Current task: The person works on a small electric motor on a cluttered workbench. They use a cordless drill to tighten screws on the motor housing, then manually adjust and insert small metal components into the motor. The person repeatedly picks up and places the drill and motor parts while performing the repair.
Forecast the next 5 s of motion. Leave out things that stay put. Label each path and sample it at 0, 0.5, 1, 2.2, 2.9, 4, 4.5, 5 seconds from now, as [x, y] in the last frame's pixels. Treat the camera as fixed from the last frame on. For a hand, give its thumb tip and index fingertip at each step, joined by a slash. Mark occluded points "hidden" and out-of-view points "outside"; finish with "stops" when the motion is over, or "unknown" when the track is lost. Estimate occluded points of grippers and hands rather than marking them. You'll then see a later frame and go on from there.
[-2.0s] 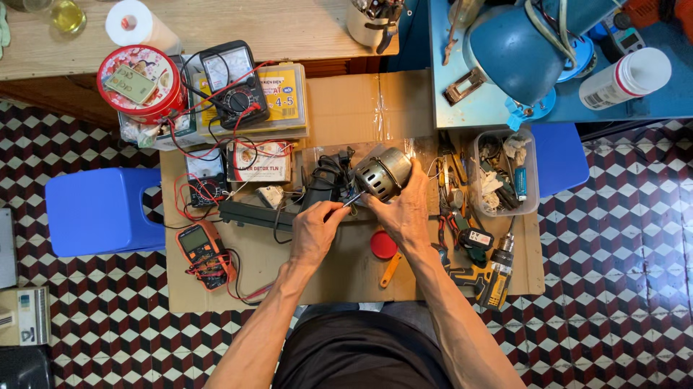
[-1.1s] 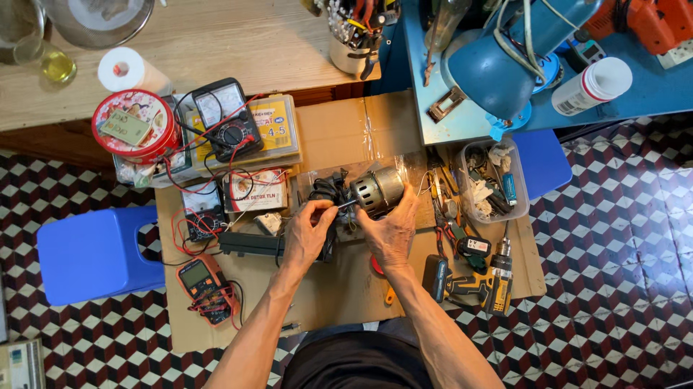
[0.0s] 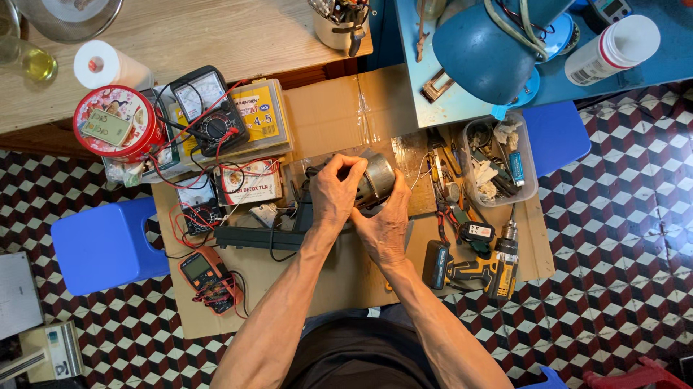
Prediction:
white plastic jar with red band: [612, 51] [612, 51] [612, 51] [599, 53] [556, 172] [554, 165] [551, 172] [593, 124]
left hand: [363, 163]/[357, 164] [359, 162]/[353, 162] [385, 198]/[360, 157] [436, 216]/[419, 185] [453, 199]/[456, 185] [453, 218]/[447, 197] [456, 221]/[450, 201] [459, 219]/[453, 203]
right hand: [349, 208]/[398, 171] [347, 205]/[398, 168] [403, 211]/[422, 159] [568, 72]/[638, 37] [529, 195]/[587, 148] [527, 183]/[583, 140] [524, 193]/[580, 143] [559, 140]/[613, 112]

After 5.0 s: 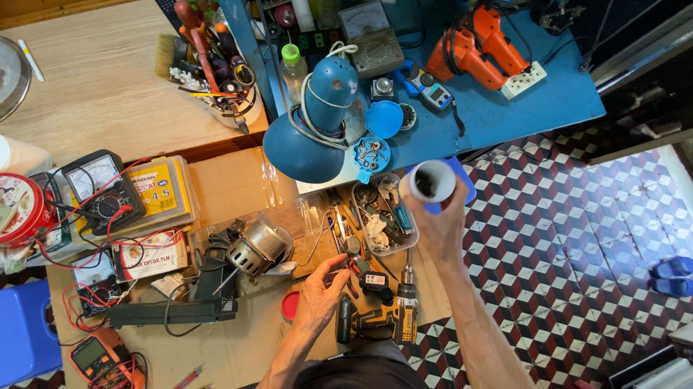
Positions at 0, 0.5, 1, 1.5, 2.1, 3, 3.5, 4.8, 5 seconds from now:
white plastic jar with red band: [429, 184] [437, 124] stops
left hand: [347, 272]/[345, 256] [358, 234]/[356, 220] [372, 194]/[348, 178] [373, 196]/[353, 178] [357, 189]/[354, 182] [302, 293]/[300, 283] [293, 297]/[292, 288] [288, 282]/[292, 288] [301, 282]/[306, 287]
right hand: [407, 197]/[443, 173] [416, 142]/[459, 119] [384, 165]/[384, 160] [376, 164]/[379, 163] [383, 182]/[380, 183] [319, 277]/[314, 279] [310, 279]/[305, 283] [301, 282]/[297, 284] [314, 281]/[313, 282]

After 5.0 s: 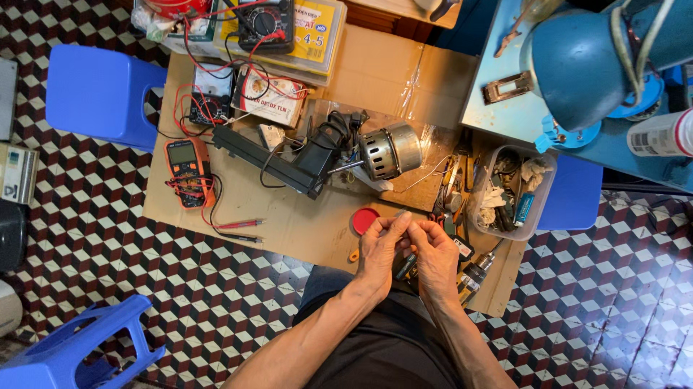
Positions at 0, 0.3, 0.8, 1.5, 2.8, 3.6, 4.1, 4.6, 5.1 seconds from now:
left hand: [402, 219]/[401, 224] [378, 235]/[384, 234] [367, 214]/[369, 222] [378, 208]/[356, 181] [397, 187]/[387, 125] [392, 190]/[388, 133] [389, 193]/[387, 135] [395, 188]/[389, 130] [398, 180]/[390, 127]
right hand: [414, 224]/[410, 225] [390, 233]/[387, 235] [371, 227]/[375, 227] [437, 191]/[435, 186] [402, 149]/[408, 135] [371, 222]/[368, 211] [364, 226]/[366, 220] [388, 229]/[391, 225] [427, 149]/[428, 140]

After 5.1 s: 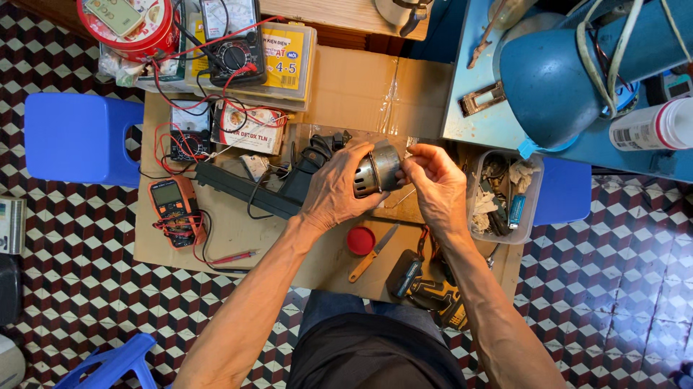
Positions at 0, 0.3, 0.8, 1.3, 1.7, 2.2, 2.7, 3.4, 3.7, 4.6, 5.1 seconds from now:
left hand: [384, 196]/[369, 145] [384, 191]/[369, 143] [385, 192]/[373, 144] [385, 192]/[371, 144] [384, 191]/[372, 145] [385, 192]/[370, 142] [381, 193]/[368, 145] [368, 184]/[373, 143] [355, 163]/[368, 135] [367, 226]/[360, 220] [366, 222]/[363, 219]
right hand: [409, 163]/[409, 153] [420, 157]/[414, 155] [382, 152]/[383, 147] [388, 148]/[384, 148] [384, 149]/[380, 150] [386, 156]/[378, 148] [382, 168]/[380, 147] [369, 193]/[383, 141] [361, 189]/[381, 141] stops

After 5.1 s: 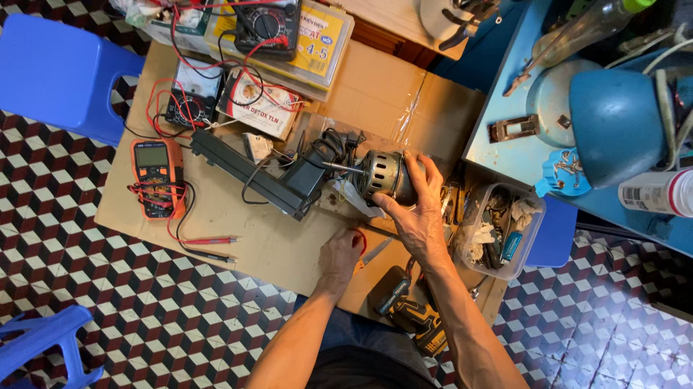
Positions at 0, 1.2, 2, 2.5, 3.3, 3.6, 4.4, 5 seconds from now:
small silver electric motor: [388, 176] [386, 179] [388, 183] [384, 183] [383, 193] [382, 192] [390, 203] [392, 210]
yellow and black cordless drill: [418, 319] [418, 319] [418, 319] [418, 319] [418, 319] [418, 319] [418, 319] outside
left hand: [361, 233]/[358, 230] [384, 157]/[378, 158] [388, 166]/[384, 161] [398, 179]/[387, 164] [392, 182]/[388, 170] [390, 179]/[386, 170] [387, 190]/[386, 180] [394, 197]/[393, 186]
right hand: [375, 198]/[406, 153] [363, 199]/[399, 160] [362, 200]/[400, 161] [371, 198]/[400, 163] [404, 186]/[400, 173] [396, 174]/[392, 170] [419, 309]/[409, 315] [457, 359]/[456, 360]

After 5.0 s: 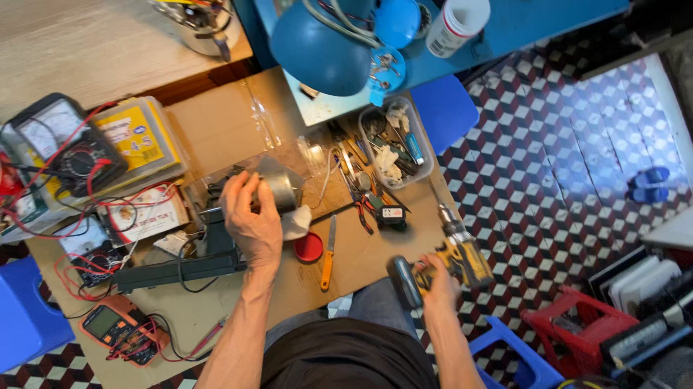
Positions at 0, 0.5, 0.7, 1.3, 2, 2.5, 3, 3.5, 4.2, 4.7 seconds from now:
small silver electric motor: [273, 194] [263, 186] [259, 187] [258, 191] [257, 193] [258, 192] [258, 193] [257, 192] [268, 192] [270, 189]
yellow and black cordless drill: [450, 265] [407, 206] [360, 185] [351, 177] [346, 177] [351, 166] [347, 167] [349, 170] [483, 245] [421, 237]
left hand: [264, 185]/[258, 178] [253, 178]/[246, 170] [252, 177]/[245, 169] [248, 180]/[242, 175] [248, 181]/[244, 176] [246, 181]/[241, 175] [247, 181]/[242, 173] [246, 180]/[242, 173] [257, 190]/[248, 184] [260, 184]/[247, 180]
right hand: [430, 248]/[433, 249] [411, 218]/[410, 209] [374, 206]/[362, 194] [362, 195]/[345, 203] [360, 195]/[345, 195] [362, 180]/[352, 188] [362, 178]/[346, 177] [362, 179]/[347, 182] [482, 233]/[474, 221] [404, 228]/[395, 230]

